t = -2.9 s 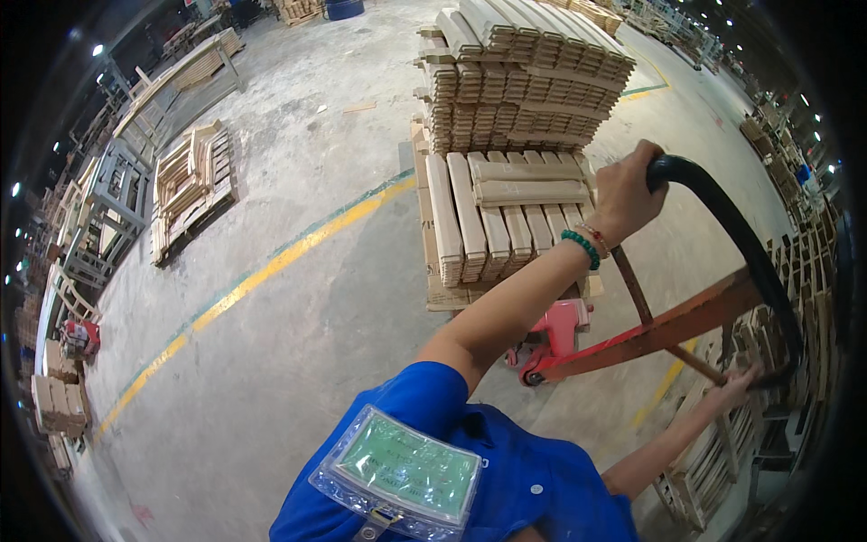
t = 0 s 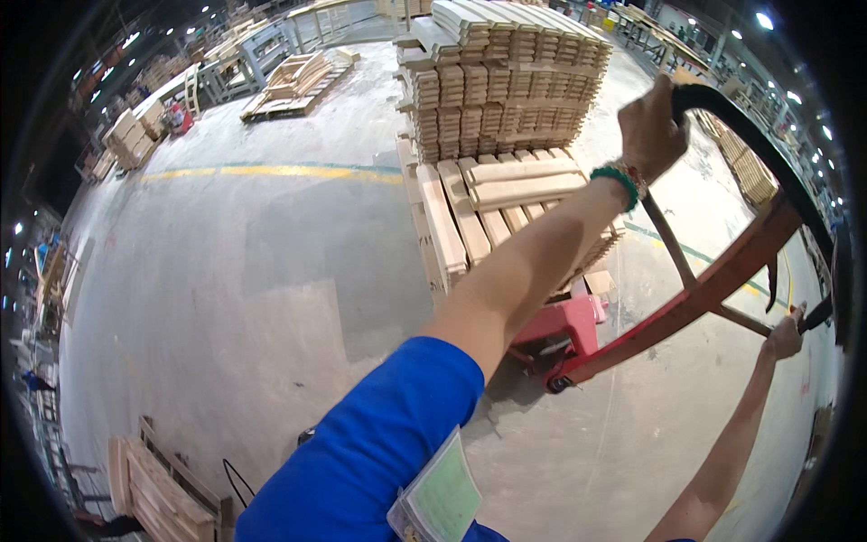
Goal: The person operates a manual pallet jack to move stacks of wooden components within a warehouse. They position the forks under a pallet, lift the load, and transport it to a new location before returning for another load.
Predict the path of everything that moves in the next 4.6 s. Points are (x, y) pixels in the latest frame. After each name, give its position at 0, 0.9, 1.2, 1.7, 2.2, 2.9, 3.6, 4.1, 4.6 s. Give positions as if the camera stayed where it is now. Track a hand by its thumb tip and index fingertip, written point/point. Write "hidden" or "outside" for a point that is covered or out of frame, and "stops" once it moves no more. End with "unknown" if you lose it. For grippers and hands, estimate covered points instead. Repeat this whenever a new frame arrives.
red manual pallet jack: (566, 328) (570, 325) (570, 288) (556, 268) (554, 252) (571, 254) (566, 237) (622, 212) (608, 151)
pallet stacked with wooden slats: (504, 152) (501, 170) (501, 155) (538, 162) (555, 158) (624, 162) (631, 155) (700, 112) (650, 81)
left hand: (688, 113)/(673, 84) (642, 97)/(622, 78) (598, 69)/(581, 50) (513, 17)/outside (444, 34)/(409, 19) (425, 79)/(397, 67) (395, 79)/(360, 73) (510, 31)/(473, 17) (562, 15)/(551, 3)
right hand: (805, 301)/(794, 307) (761, 218)/(753, 228) (732, 165)/(724, 172) (690, 102)/(683, 112) (644, 74)/(634, 85) (610, 64)/(599, 74) (566, 36)/(560, 42) (582, 10)/(574, 24) (561, 5)/(552, 9)

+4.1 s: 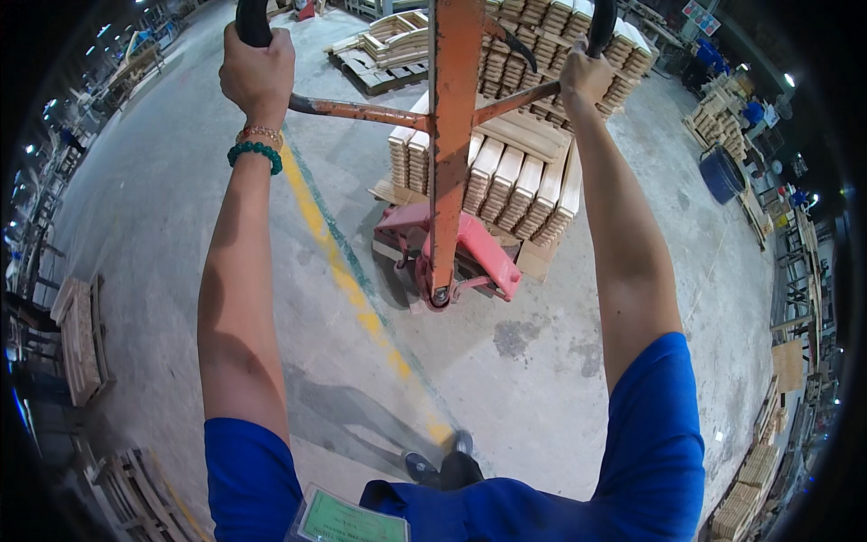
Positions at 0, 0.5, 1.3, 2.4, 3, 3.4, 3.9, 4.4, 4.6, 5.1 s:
red manual pallet jack: (447, 233) (572, 223) (508, 147) (471, 111) (471, 99) (462, 96) (450, 99) (455, 95) (453, 94) (449, 89)
pallet stacked with wooden slats: (512, 115) (614, 147) (573, 92) (514, 63) (526, 46) (501, 56) (543, 115) stops
left hand: (282, 32)/(260, 29) (482, 19)/(462, 6) (387, 15)/(377, 11) (388, 9)/(382, 5) (375, 9)/(373, 6) (424, 4)/(425, 3) stops
right hand: (577, 39)/(576, 59) (634, 65)/(627, 68) (539, 34)/(542, 40) (546, 27)/(544, 37) (528, 44)/(528, 57) (498, 13)/outside outside (531, 0)/outside (529, 3)/outside outside

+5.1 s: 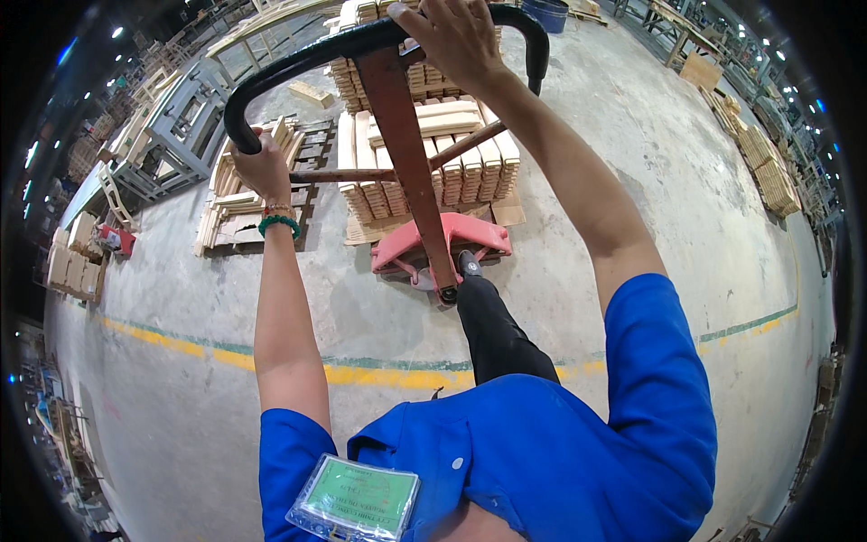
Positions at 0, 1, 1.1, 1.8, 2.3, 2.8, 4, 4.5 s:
red manual pallet jack: (436, 236) (461, 339) (476, 378) (502, 418) (515, 490) outside (717, 532) (754, 496)
left hand: (259, 135)/(258, 132) (299, 323)/(291, 311) (334, 404)/(312, 390) (479, 494)/(469, 486) outside/(467, 541) outside (706, 539)/outside (750, 492)/(751, 494)
right hand: (422, 25)/(394, 7) (500, 272)/(508, 241) (516, 375)/(525, 348) (540, 475)/(544, 460) outside/(537, 525) unknown

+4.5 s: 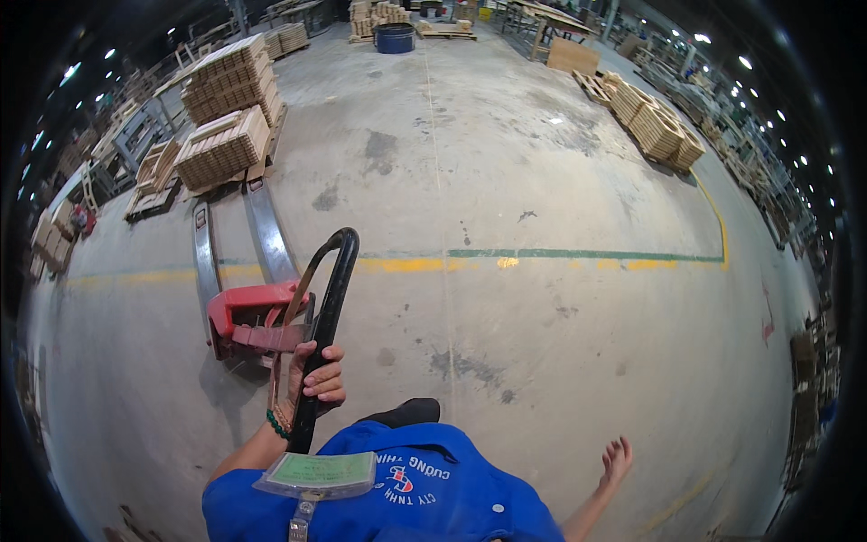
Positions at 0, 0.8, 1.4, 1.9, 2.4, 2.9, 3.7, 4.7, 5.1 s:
red manual pallet jack: (252, 309) (508, 190) (573, 147) (572, 114) (568, 98) (558, 78) (537, 53) (506, 34) (488, 22)
left hand: (309, 343)/(321, 356) (531, 208)/(545, 208) (571, 153)/(578, 149) (568, 114)/(572, 111) (553, 92)/(556, 89) (546, 78)/(546, 75) (527, 54)/(527, 51) (489, 33)/(489, 31) (476, 24)/(475, 23)
right hand: (620, 445)/(622, 436) (620, 395)/(615, 398) (625, 204)/(621, 203) (642, 251)/(640, 256) (606, 141)/(603, 141) (593, 149)/(593, 153) (533, 70)/(530, 72) (512, 52)/(513, 53) (493, 52)/(494, 54)

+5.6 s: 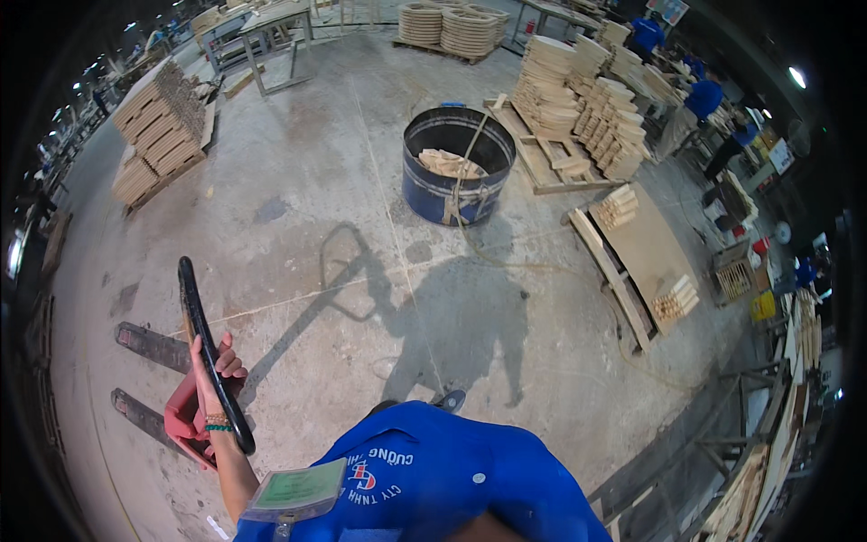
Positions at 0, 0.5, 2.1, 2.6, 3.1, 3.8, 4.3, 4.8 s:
red manual pallet jack: (187, 409) (244, 328) (353, 200) (310, 206) (264, 248) (230, 196) (199, 178) (167, 161)
left hand: (196, 342)/(222, 338) (345, 283)/(317, 293) (332, 364)/(326, 392) (265, 477)/(258, 493) (118, 400)/(118, 399) (83, 294)/(85, 294) (75, 260)/(77, 265) (79, 214)/(80, 213)
right hand: (534, 455)/(528, 459) (517, 222)/(512, 219) (241, 105)/(237, 103) (242, 131)/(241, 115) (247, 147)/(250, 118) (179, 117)/(182, 100) (154, 114)/(154, 103) (142, 102)/(144, 97)

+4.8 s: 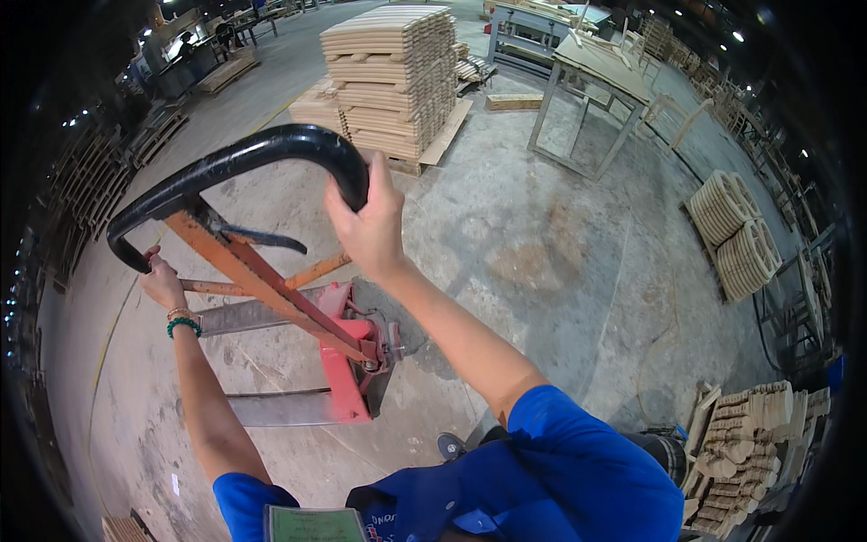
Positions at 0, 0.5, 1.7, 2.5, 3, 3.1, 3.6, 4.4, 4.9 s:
red manual pallet jack: (341, 352) (335, 224) (281, 117) (294, 106) (271, 86) (264, 83) (226, 101) (155, 146) (127, 192)
left hand: (153, 251)/(159, 243) (182, 175)/(185, 170) (166, 139)/(166, 135) (210, 76)/(208, 75) (192, 75)/(189, 74) (186, 79)/(184, 79) (160, 93)/(157, 91) (102, 167)/(99, 166) (77, 212)/(74, 212)
right hand: (332, 177)/(345, 162) (332, 69)/(339, 65) (254, 47)/(259, 40) outside (262, 4)/(262, 2) (248, 9)/(248, 9) (191, 41)/(190, 41) (106, 132)/(104, 133) (72, 192)/(70, 193)

